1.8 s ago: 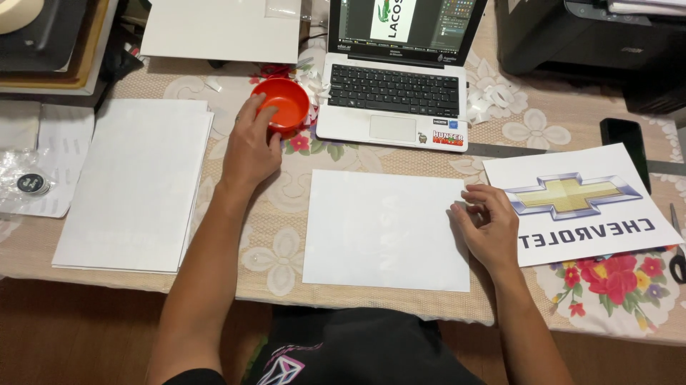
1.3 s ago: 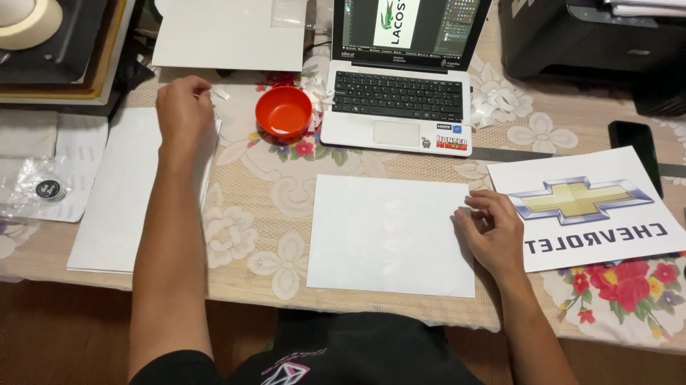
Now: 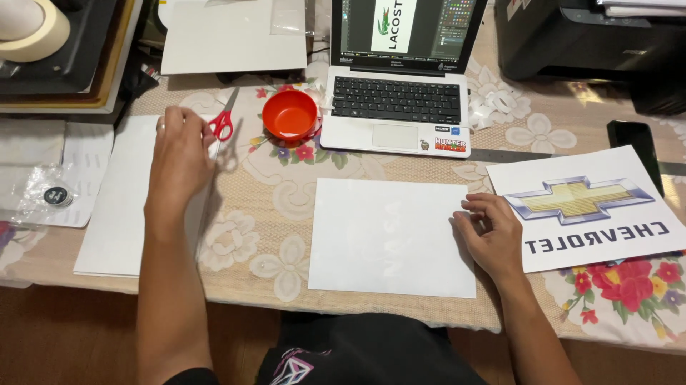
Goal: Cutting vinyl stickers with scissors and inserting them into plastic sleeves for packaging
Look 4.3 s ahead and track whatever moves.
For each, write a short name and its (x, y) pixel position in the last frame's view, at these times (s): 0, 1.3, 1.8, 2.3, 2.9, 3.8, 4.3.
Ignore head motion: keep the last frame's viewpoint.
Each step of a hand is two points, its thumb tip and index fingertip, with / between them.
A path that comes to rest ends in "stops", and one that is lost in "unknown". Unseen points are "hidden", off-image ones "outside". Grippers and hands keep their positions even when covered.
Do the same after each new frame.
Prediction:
red-handled scissors: (224, 118) (267, 212) stops
roll of white tape with a dark core: hidden hidden hidden hidden (374, 188) (374, 197) (345, 184)
right hand: (454, 213)/(462, 206) (471, 204)/(475, 202) (467, 204)/(471, 202) (464, 206)/(468, 206) (379, 199)/(384, 176) (378, 205)/(387, 195) (411, 181)/(420, 182)

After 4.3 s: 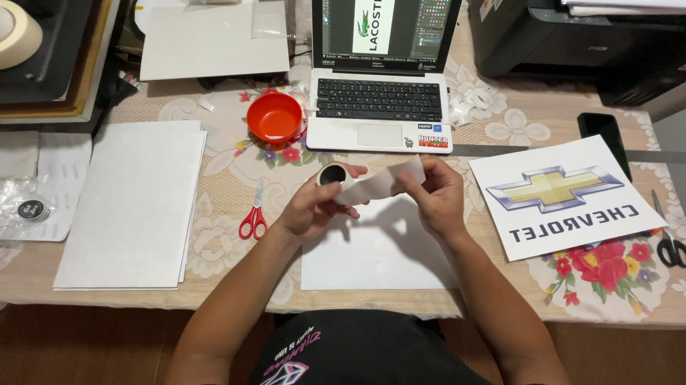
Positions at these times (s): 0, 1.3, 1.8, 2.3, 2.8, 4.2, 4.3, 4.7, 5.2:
red-handled scissors: (255, 215) (253, 216) (253, 218) (310, 201) (336, 193) (344, 193) stops
roll of white tape with a dark core: (334, 181) (229, 158) (204, 155) (217, 161) (259, 177) (265, 180) (265, 181) (263, 179) (270, 181)
left hand: (340, 189)/(356, 174) (241, 152)/(233, 132) (206, 157)/(197, 131) (222, 162)/(209, 139) (266, 174)/(259, 146) (280, 189)/(282, 151) stops
right hand: (399, 176)/(407, 176) (258, 236)/(259, 232) (272, 221)/(271, 218) (314, 227)/(303, 199) (346, 217)/(316, 195) (356, 217)/(330, 195) (355, 216)/(331, 195) (347, 217)/(333, 197) (346, 214)/(332, 198)

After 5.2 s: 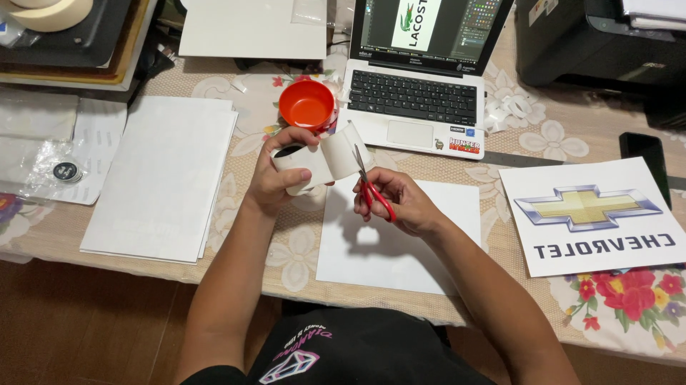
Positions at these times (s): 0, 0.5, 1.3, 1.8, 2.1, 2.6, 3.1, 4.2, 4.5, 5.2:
roll of white tape with a dark core: (299, 168) (302, 164) (302, 164) (308, 168) (312, 170) (306, 162) (314, 167) (314, 167) (315, 168) (320, 171)
left hand: (310, 176)/(316, 140) (320, 165)/(317, 139) (335, 173)/(327, 155) (340, 177)/(333, 160) (344, 179)/(337, 160) (330, 161)/(325, 134) (338, 166)/(334, 136) (335, 164)/(325, 138) (337, 167)/(328, 140) (341, 175)/(335, 146)
right hand: (372, 210)/(357, 192) (365, 211)/(359, 192) (362, 211)/(359, 194) (362, 205)/(361, 189) (362, 202)/(363, 187) (352, 215)/(351, 195) (361, 206)/(350, 193) (351, 209)/(351, 196) (352, 210)/(352, 196) (361, 201)/(361, 188)

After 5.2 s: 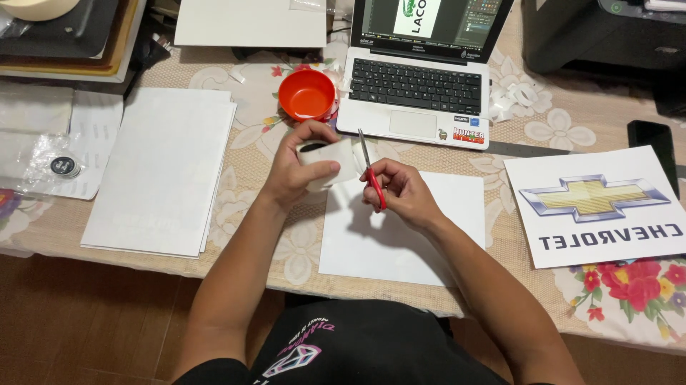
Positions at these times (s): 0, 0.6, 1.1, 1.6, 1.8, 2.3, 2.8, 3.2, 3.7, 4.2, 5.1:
red-handled scissors: (371, 175) (451, 197) (472, 228) (462, 177) (427, 172) (399, 148) (395, 136) (388, 165) (385, 166) (384, 166) (392, 161)
roll of white tape with a dark core: (320, 165) (195, 72) (167, 54) (177, 65) stops
curled piece of white tape: (359, 158) (366, 155) (366, 155) (366, 156) (364, 158) (367, 136) (349, 123) (362, 127) (366, 133) stops
curled piece of white tape: (382, 159) (382, 159) (382, 159) (382, 159) (389, 165) (396, 148) stops
left hand: (343, 168)/(336, 138) (202, 64)/(174, 58) (197, 62)/(147, 39) (370, 157)/(353, 140) (374, 170)/(362, 145) (365, 137)/(357, 129) (349, 123)/(342, 118) (359, 130)/(355, 127) (364, 131)/(359, 132) (363, 131)/(359, 132) (367, 137)/(364, 136)
right hand: (362, 194)/(362, 181) (436, 215)/(442, 187) (457, 244)/(466, 214) (455, 194)/(465, 171) (417, 190)/(426, 162) (382, 158)/(400, 125) (388, 157)/(404, 119) (376, 183)/(382, 154) (372, 182)/(375, 155) (373, 185)/(375, 164) (379, 174)/(377, 163)

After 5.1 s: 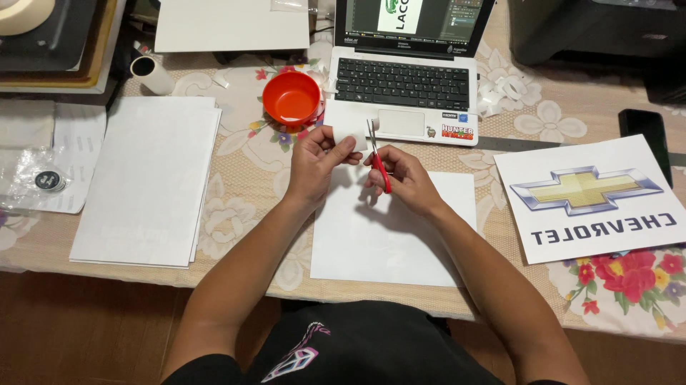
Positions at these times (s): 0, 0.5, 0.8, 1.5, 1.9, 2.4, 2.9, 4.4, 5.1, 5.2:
left hand: (352, 138)/(350, 138) (355, 139)/(351, 143) (353, 140)/(348, 144) (358, 148)/(354, 149) (362, 153)/(357, 154) (360, 151)/(356, 151) (360, 152)/(355, 152) (352, 140)/(353, 143) (360, 149)/(360, 150) (355, 143)/(354, 145)
right hand: (365, 176)/(364, 164) (360, 186)/(359, 172) (360, 188)/(360, 173) (362, 186)/(363, 173) (363, 187)/(363, 175) (362, 189)/(363, 176) (361, 185)/(363, 172) stops

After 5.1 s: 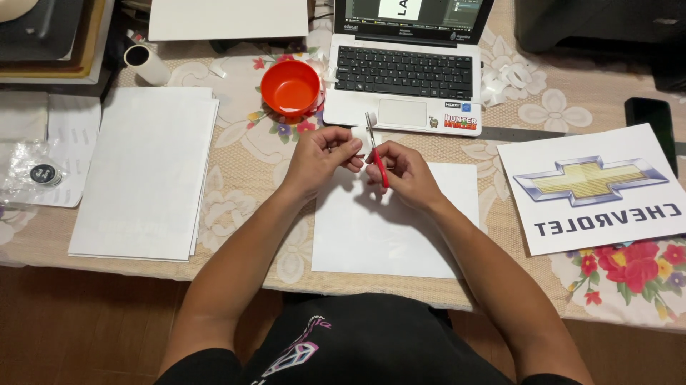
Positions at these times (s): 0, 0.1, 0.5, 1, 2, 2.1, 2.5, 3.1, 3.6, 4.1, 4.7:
red-handled scissors: (376, 156) (377, 158) (369, 165) (368, 166) (370, 166) (371, 166) (367, 166) (366, 167) (383, 153) (384, 171) (417, 136)
left hand: (360, 140)/(359, 141) (354, 134)/(353, 136) (355, 133)/(354, 137) (354, 134)/(354, 139) (355, 135)/(355, 138) (355, 135)/(356, 138) (351, 132)/(352, 138) (354, 137)/(354, 142) (344, 129)/(342, 132) (356, 148)/(352, 146) (298, 98)/(286, 73)
right hand: (365, 171)/(366, 162) (364, 173)/(364, 165) (359, 180)/(361, 170) (360, 179)/(362, 169) (360, 183)/(360, 174) (359, 183)/(360, 175) (357, 184)/(359, 173) (354, 183)/(357, 171) (371, 167)/(370, 166) (392, 173)/(374, 185) (407, 147)/(409, 142)

